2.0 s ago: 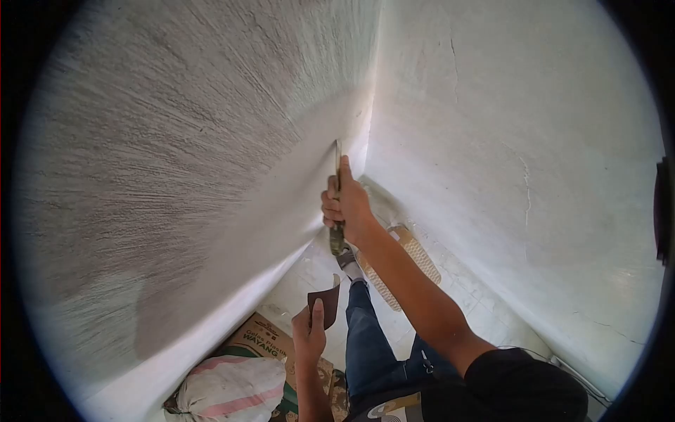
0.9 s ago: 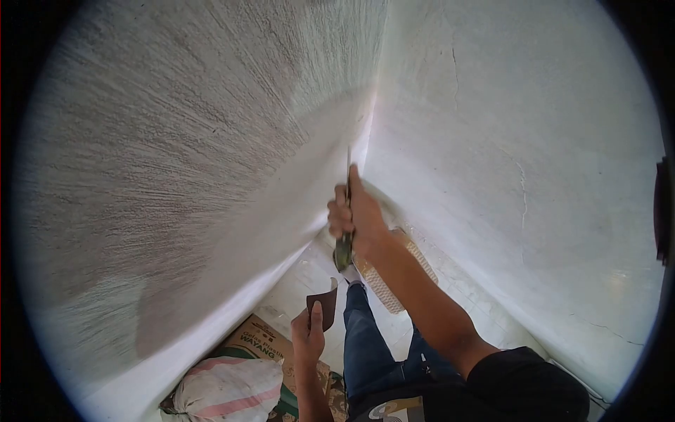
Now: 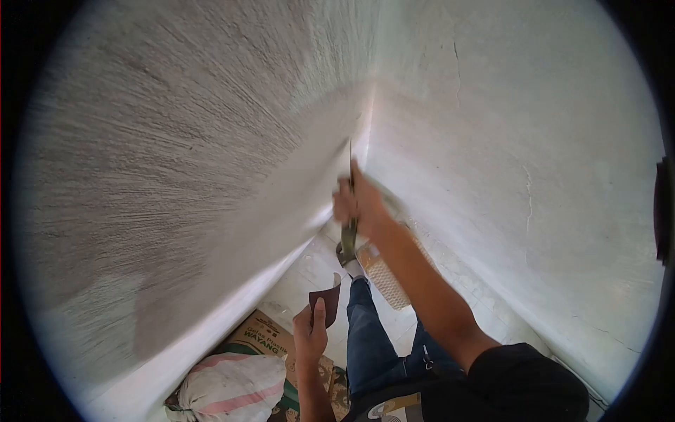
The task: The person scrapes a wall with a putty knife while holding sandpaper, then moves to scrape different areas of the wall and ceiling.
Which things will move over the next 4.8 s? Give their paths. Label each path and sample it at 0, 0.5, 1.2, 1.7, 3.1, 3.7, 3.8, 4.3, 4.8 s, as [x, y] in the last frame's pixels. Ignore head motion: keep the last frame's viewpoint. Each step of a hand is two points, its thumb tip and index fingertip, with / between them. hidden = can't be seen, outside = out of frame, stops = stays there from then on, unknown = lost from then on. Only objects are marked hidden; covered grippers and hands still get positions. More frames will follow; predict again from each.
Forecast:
putty knife with green handle: [351, 198] [357, 190] [359, 175] [343, 200] [440, 363] [436, 265] [427, 242] [366, 213] [370, 219]
dark brown sandpaper sheet: [325, 304] [327, 304] [321, 302] [303, 291] [262, 411] [261, 381] [266, 378] [281, 416] [283, 389]
left hand: [320, 302]/[321, 319] [323, 301]/[325, 319] [316, 299]/[318, 316] [300, 288]/[303, 300] [260, 420]/[264, 404] [255, 384]/[259, 380] [260, 382]/[264, 377] outside/[282, 415] [270, 391]/[283, 393]
right hand: [355, 154]/[350, 187] [365, 148]/[358, 181] [374, 136]/[363, 166] [352, 161]/[343, 200] [451, 357]/[432, 357] [427, 251]/[417, 256] [413, 216]/[406, 230] [355, 216]/[366, 219] [357, 218]/[364, 212]

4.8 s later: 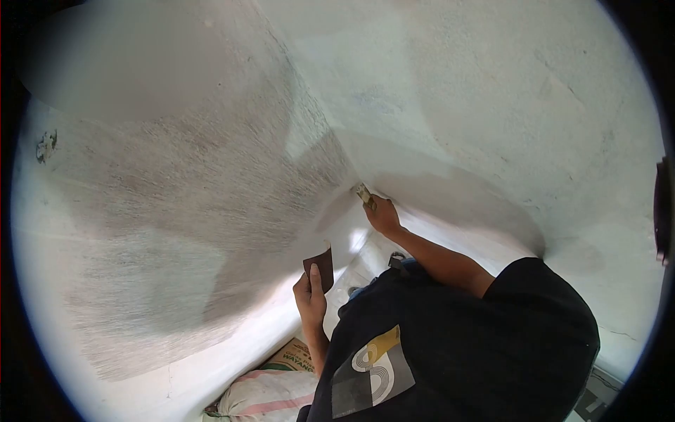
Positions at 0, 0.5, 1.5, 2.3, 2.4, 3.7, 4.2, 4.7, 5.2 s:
putty knife with green handle: [369, 202] [351, 191] [366, 207] [364, 205] [350, 200] [358, 210] [352, 197] [360, 204] [362, 202]
dark brown sandpaper sheet: [320, 271] [314, 269] [313, 269] [311, 275] [310, 275] [309, 277] stops
left hand: [313, 266]/[320, 280] [309, 265]/[317, 276] [308, 265]/[314, 279] [305, 271]/[314, 282] [304, 271]/[313, 282] [304, 275]/[312, 283] stops
right hand: [361, 201]/[366, 198] [345, 196]/[350, 190] [360, 212]/[365, 200] [359, 213]/[361, 199] [347, 208]/[349, 196] [352, 214]/[352, 204] [345, 203]/[347, 193] [356, 211]/[359, 201] [358, 207]/[359, 198]

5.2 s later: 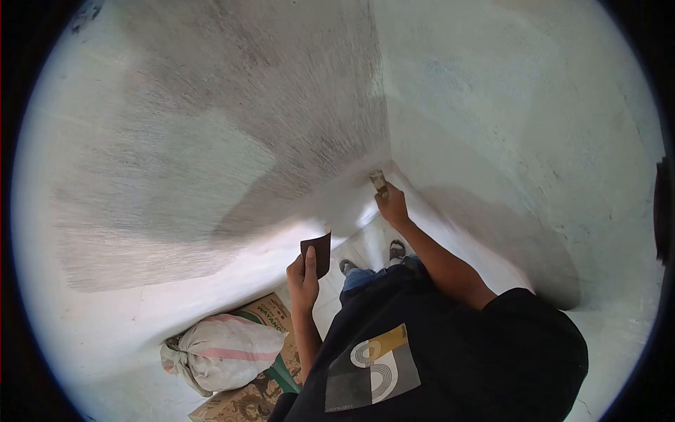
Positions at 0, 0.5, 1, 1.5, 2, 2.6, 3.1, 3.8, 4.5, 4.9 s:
putty knife with green handle: [382, 189] [376, 182] [386, 181] [383, 176] [386, 173] [382, 183] [371, 172] [383, 197] [384, 193] [386, 185]
right hand: [377, 192]/[380, 184] [369, 187]/[373, 177] [381, 187]/[383, 184] [374, 176]/[378, 175] [378, 176]/[382, 174] [374, 186]/[379, 181] [364, 178]/[369, 171] [377, 202]/[382, 194] [379, 197]/[383, 193] [379, 188]/[384, 188]

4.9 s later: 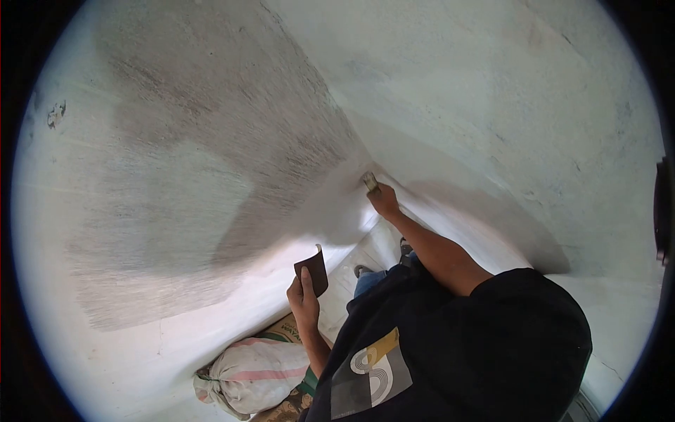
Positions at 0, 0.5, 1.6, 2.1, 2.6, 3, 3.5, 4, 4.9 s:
putty knife with green handle: [374, 188] [373, 191] [365, 180] [362, 193] [356, 193] [391, 207] [419, 232] [422, 245] [409, 221]
dark brown sandpaper sheet: [312, 273] [311, 272] [306, 268] [309, 275] [309, 271] [347, 238] [352, 175] [356, 177] [363, 176]
left hand: [304, 271]/[312, 283] [303, 266]/[311, 282] [299, 264]/[309, 277] [301, 271]/[310, 284] [302, 267]/[310, 282] [334, 237]/[339, 229] [346, 176]/[349, 166] [345, 184]/[348, 173] [355, 187]/[376, 175]
right hand: [368, 192]/[373, 191] [368, 195]/[373, 192] [361, 186]/[364, 178] [359, 197]/[362, 189] [351, 199]/[354, 191] [382, 212]/[388, 207] [402, 226]/[408, 221] [391, 230]/[399, 224] [398, 225]/[405, 225]

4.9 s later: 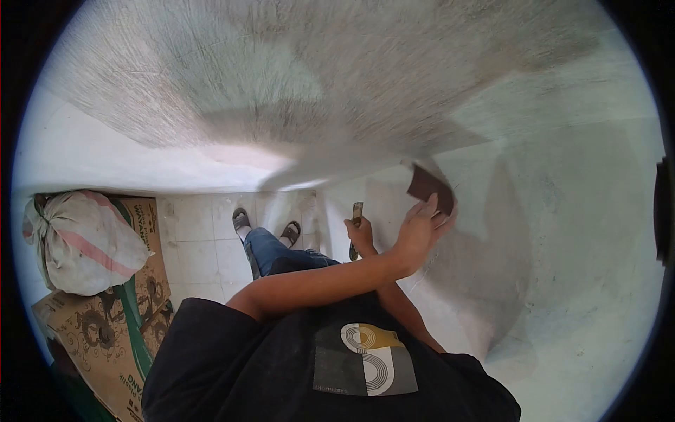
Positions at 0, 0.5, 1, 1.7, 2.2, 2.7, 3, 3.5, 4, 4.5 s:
putty knife with green handle: [355, 227] [375, 184] [385, 213] [352, 203] [358, 188] [360, 184] [359, 194] [332, 203] [342, 253] [345, 203]
dark brown sandpaper sheet: [430, 189] [362, 198] [371, 190] [378, 192] [381, 190] [379, 185] [377, 187] [361, 191] [306, 217] [295, 214]
left hand: [423, 190]/[434, 196] [363, 200]/[373, 205] [356, 197]/[359, 212] [312, 213]/[306, 216] [300, 208]/[294, 207] [304, 203]/[298, 202] [307, 208]/[301, 208] [308, 212]/[302, 211] [319, 212]/[313, 207] [305, 210]/[302, 200]
right hand: [345, 221]/[349, 226] [367, 190]/[361, 192] [385, 191]/[381, 190] [346, 197]/[388, 194] [348, 179]/[387, 185] [354, 183]/[381, 183] [355, 187]/[377, 188] [332, 202]/[337, 201] [354, 242]/[336, 240] [359, 197]/[363, 191]

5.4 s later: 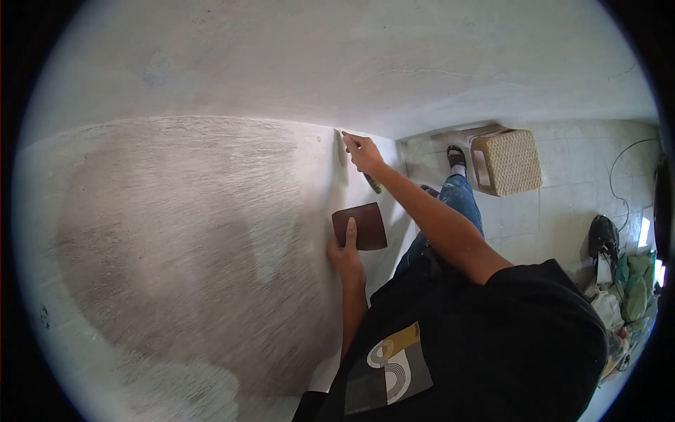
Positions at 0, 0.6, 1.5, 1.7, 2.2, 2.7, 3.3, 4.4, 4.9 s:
putty knife with green handle: [360, 162] [362, 163] [364, 157] [358, 157] [354, 180] [346, 160] [335, 122] [369, 263] [356, 257]
dark brown sandpaper sheet: [360, 227] [354, 227] [353, 231] [354, 232] [354, 242] [360, 241] [379, 237] [433, 357] [413, 338]
left hand: [351, 224]/[351, 220] [344, 223]/[348, 222] [344, 226]/[347, 224] [347, 228]/[350, 226] [344, 239]/[349, 236] [353, 235]/[356, 234] [377, 235]/[384, 239] [426, 360]/[428, 354] [407, 343]/[409, 336]
right hand: [344, 138]/[342, 139] [339, 139]/[339, 144] [343, 135]/[342, 138] [336, 135]/[337, 139] [327, 158]/[329, 164] [321, 137]/[323, 133] [310, 106]/[312, 111] [357, 274]/[363, 262] [352, 277]/[353, 264]

